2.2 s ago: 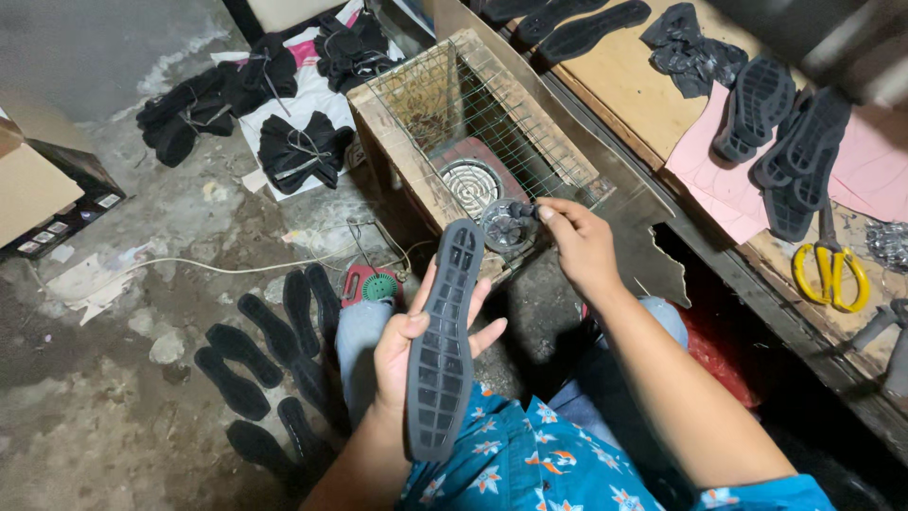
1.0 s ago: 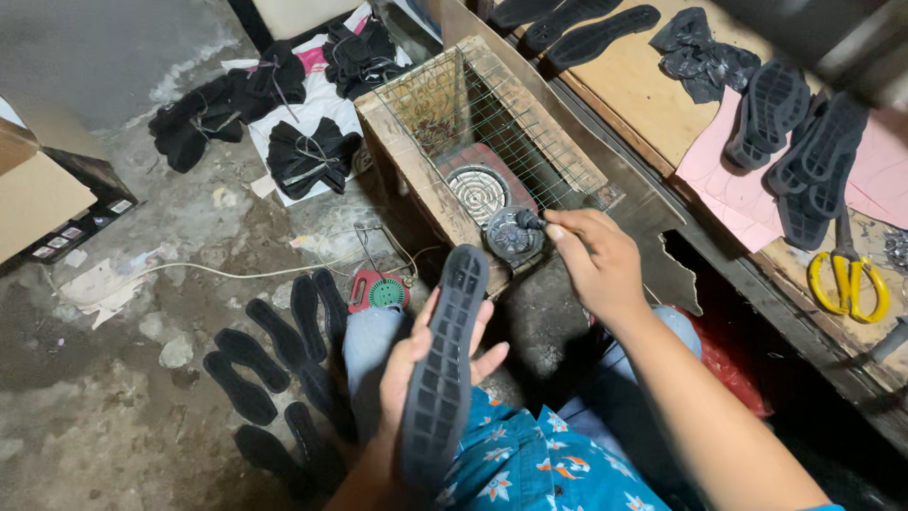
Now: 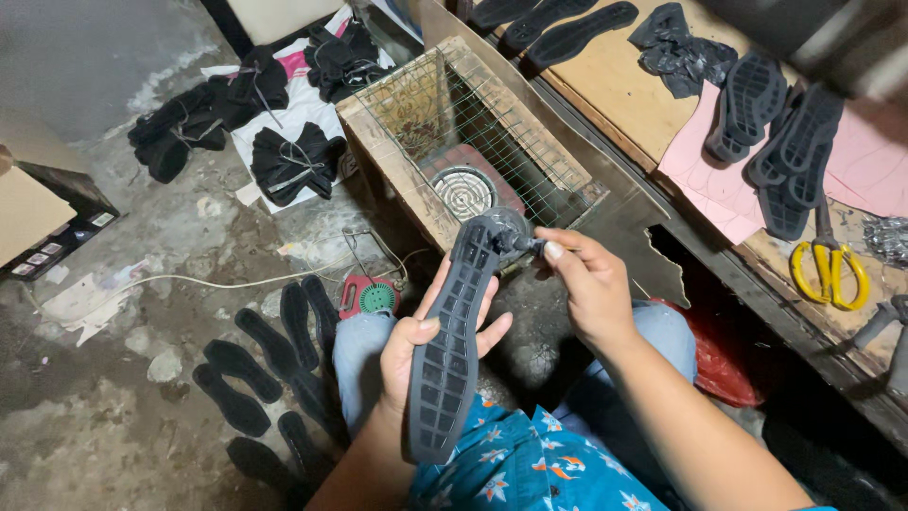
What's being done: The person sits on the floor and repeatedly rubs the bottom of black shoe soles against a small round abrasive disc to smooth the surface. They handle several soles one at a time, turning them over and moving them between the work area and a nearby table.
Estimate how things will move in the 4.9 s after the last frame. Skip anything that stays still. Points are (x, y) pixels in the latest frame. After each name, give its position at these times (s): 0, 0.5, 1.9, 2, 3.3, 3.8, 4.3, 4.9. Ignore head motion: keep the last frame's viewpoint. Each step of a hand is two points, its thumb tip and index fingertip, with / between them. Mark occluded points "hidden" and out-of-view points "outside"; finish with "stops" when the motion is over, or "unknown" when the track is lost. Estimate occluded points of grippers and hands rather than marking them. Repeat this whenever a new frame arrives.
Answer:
black rubber shoe sole: (453, 338) (453, 352) (475, 333) (466, 334) (470, 326) (478, 310) (467, 317) (484, 287)
small dark swab applicator: (521, 243) (524, 264) (474, 336) (515, 268) (535, 286) (506, 342) (561, 275) (522, 333)
left hand: (430, 325)/(462, 253) (429, 341)/(470, 268) (416, 283)/(488, 255) (417, 286)/(482, 258) (418, 319)/(490, 249) (427, 301)/(492, 231) (412, 293)/(489, 251) (441, 272)/(490, 208)
right hand: (553, 256)/(541, 239) (551, 273)/(540, 258) (507, 342)/(499, 323) (545, 286)/(535, 267) (565, 301)/(552, 285) (544, 363)/(531, 346) (595, 295)/(583, 274) (560, 350)/(546, 332)

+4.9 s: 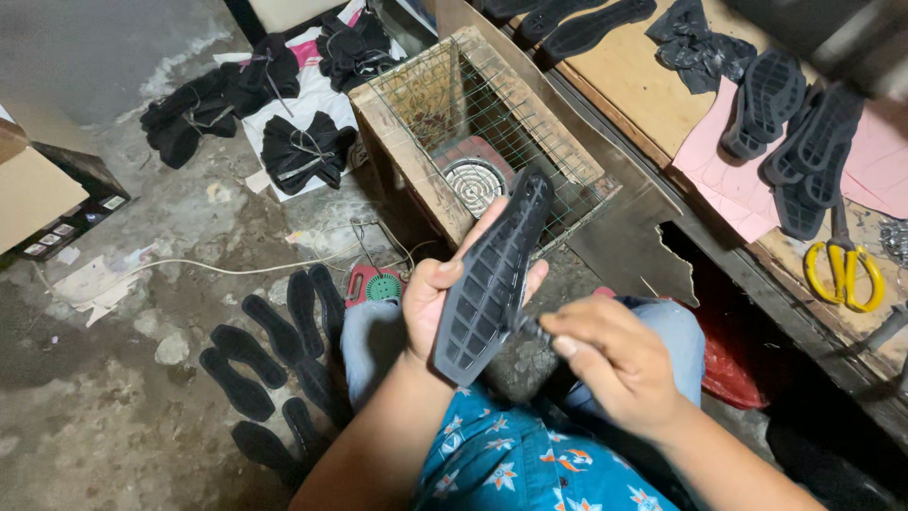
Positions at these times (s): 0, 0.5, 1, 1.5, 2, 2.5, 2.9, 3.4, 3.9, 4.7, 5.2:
black rubber shoe sole: (492, 280) (509, 262) (504, 266) (508, 278) (451, 274) (396, 313) (411, 302) (495, 288) (510, 292) (518, 280) (505, 256)
small dark swab applicator: (529, 328) (522, 345) (529, 335) (509, 365) (563, 232) (516, 225) (526, 213) (510, 269) (498, 323) (504, 326) (492, 324)
left hand: (450, 264)/(501, 201) (469, 247)/(514, 188) (467, 237)/(503, 194) (477, 246)/(509, 212) (390, 289)/(445, 204) (291, 287)/(400, 231) (331, 266)/(412, 220) (421, 240)/(514, 213) (437, 241)/(530, 217) (444, 233)/(530, 209) (436, 209)/(503, 177)
right hand: (567, 346)/(554, 328) (566, 348)/(546, 335) (567, 353)/(551, 336) (545, 383)/(528, 364) (594, 254)/(590, 232) (522, 232)/(521, 220) (540, 216)/(537, 205) (539, 295)/(529, 270) (532, 340)/(521, 320) (543, 334)/(531, 314) (532, 369)/(511, 339)

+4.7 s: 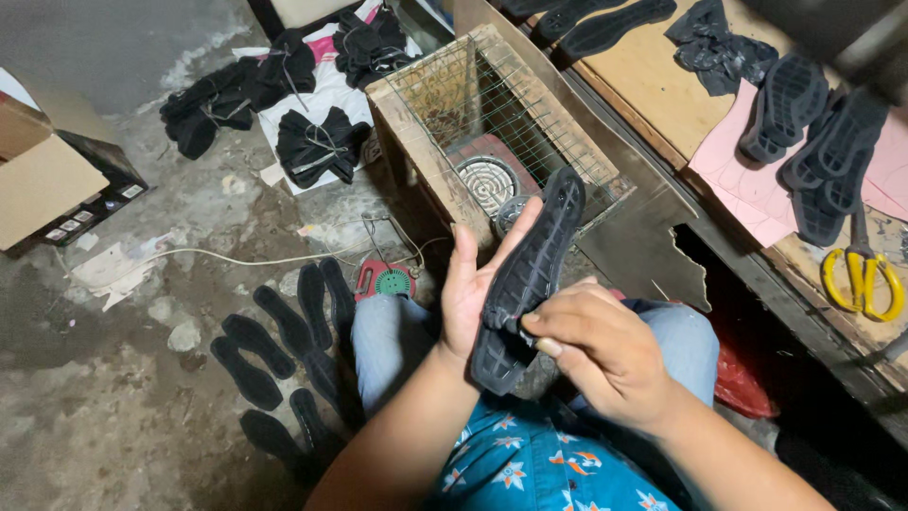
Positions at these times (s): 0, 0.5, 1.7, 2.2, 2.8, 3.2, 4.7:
black rubber shoe sole: (528, 280) (516, 255) (500, 272) (507, 278) (497, 288) (492, 324) (479, 354)
small dark swab applicator: (514, 325) (502, 322) (529, 330) (521, 311) (505, 359) (534, 301) (548, 276)
left hand: (456, 231)/(542, 209) (449, 207)/(516, 176) (405, 226)/(511, 190) (431, 228)/(522, 198) (441, 244)/(514, 211) (461, 287)/(509, 247) (457, 336)/(523, 274)
right hand: (552, 334)/(541, 314) (541, 368)/(521, 338) (571, 359)/(563, 337) (544, 357)/(529, 336) (553, 370)/(540, 348) (554, 332)/(543, 315) (572, 297)/(571, 275)

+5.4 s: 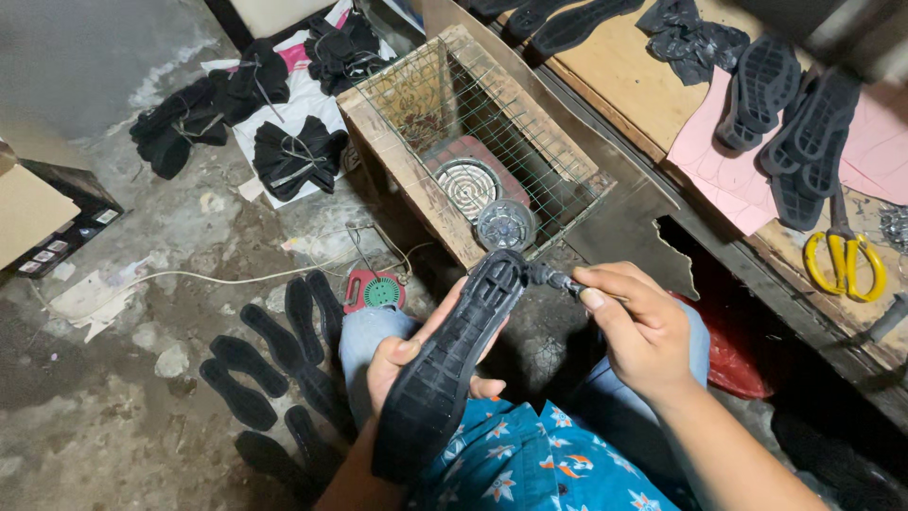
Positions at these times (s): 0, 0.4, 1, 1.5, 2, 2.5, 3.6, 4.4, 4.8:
black rubber shoe sole: (448, 365) (453, 366) (466, 344) (469, 324) (477, 326) (478, 294) (498, 245) (528, 288) (487, 332)
small dark swab applicator: (556, 280) (566, 268) (512, 328) (499, 366) (571, 263) (539, 286) (528, 374) (519, 337) (522, 340)
left hand: (406, 352)/(471, 279) (408, 344)/(485, 277) (415, 333)/(490, 267) (422, 315)/(491, 245) (429, 312)/(506, 252) (427, 280)/(504, 237) (452, 226)/(507, 183) (463, 244)/(550, 216) (442, 325)/(513, 258)
right hand: (587, 301)/(577, 283) (596, 295)/(586, 274) (550, 351)/(540, 330) (548, 395)/(535, 373) (605, 287)/(594, 265) (578, 306)/(565, 284) (567, 393)/(551, 371) (562, 353)/(546, 327) (569, 362)/(557, 338)

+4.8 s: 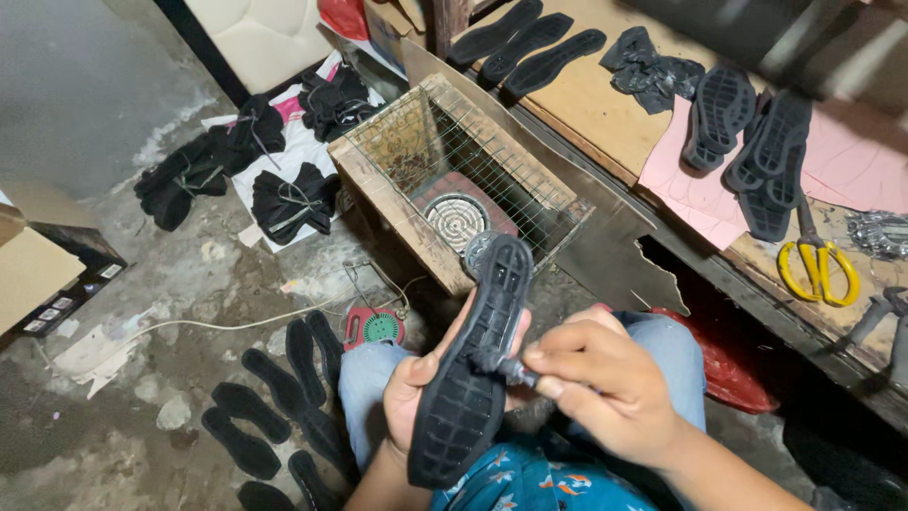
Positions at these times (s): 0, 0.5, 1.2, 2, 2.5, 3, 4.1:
black rubber shoe sole: (472, 362) (465, 367) (470, 353) (466, 367) (511, 286) (599, 144) (626, 68)
small dark swab applicator: (506, 368) (508, 318) (462, 391) (548, 289) (629, 314) (633, 320) (619, 344)
left hand: (427, 359)/(494, 289) (416, 316)/(489, 290) (427, 308)/(495, 279) (410, 342)/(478, 306) (431, 290)/(485, 251) (524, 155)/(529, 131) (555, 100)/(549, 95)
right hand: (553, 386)/(539, 363) (538, 341)/(527, 317) (500, 408)/(488, 384) (587, 297)/(577, 281) (657, 311)/(642, 305) (657, 324)/(642, 317) (645, 340)/(632, 331)

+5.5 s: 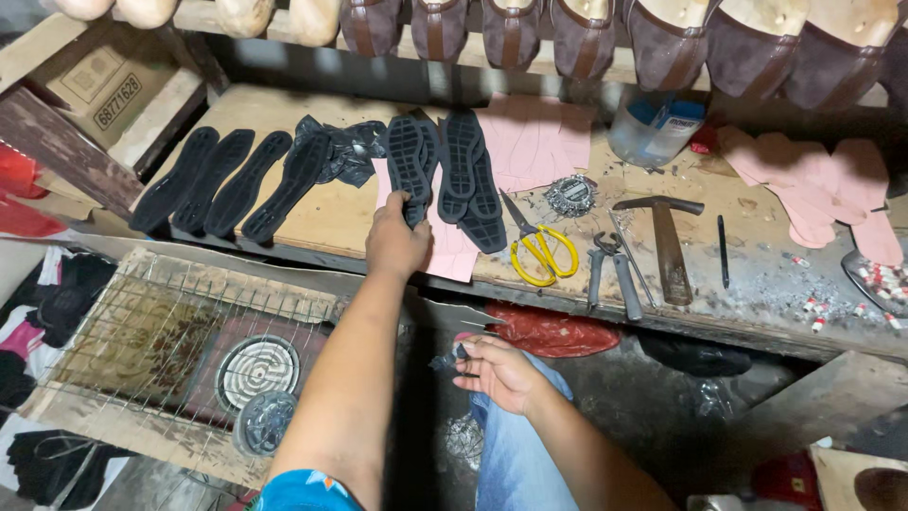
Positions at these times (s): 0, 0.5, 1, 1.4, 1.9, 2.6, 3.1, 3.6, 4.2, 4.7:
small dark swab applicator: (451, 358) (451, 361) (448, 361) (438, 358) (439, 355) (439, 352) (374, 350) (290, 386) (279, 383) (273, 503)
black rubber shoe sole: (409, 163) (412, 158) (380, 194) (377, 191) (287, 272) (305, 328) outside outside outside outside
small stack of black soles: (426, 153) (429, 152) (409, 189) (388, 200) stops
left hand: (426, 224)/(404, 197) (433, 198)/(396, 201) (372, 230)/(353, 216) (380, 232)/(360, 223) (166, 193)/(242, 182) (198, 246)/(258, 233) outside outside outside outside
right hand: (469, 346)/(463, 344) (473, 348)/(469, 347) (466, 348)/(462, 346) (457, 344)/(449, 343) (460, 341)/(449, 341) (459, 338)/(449, 337) (391, 342)/(381, 341) (299, 383)/(294, 375) (293, 373)/(289, 366) (310, 485)/(294, 476)

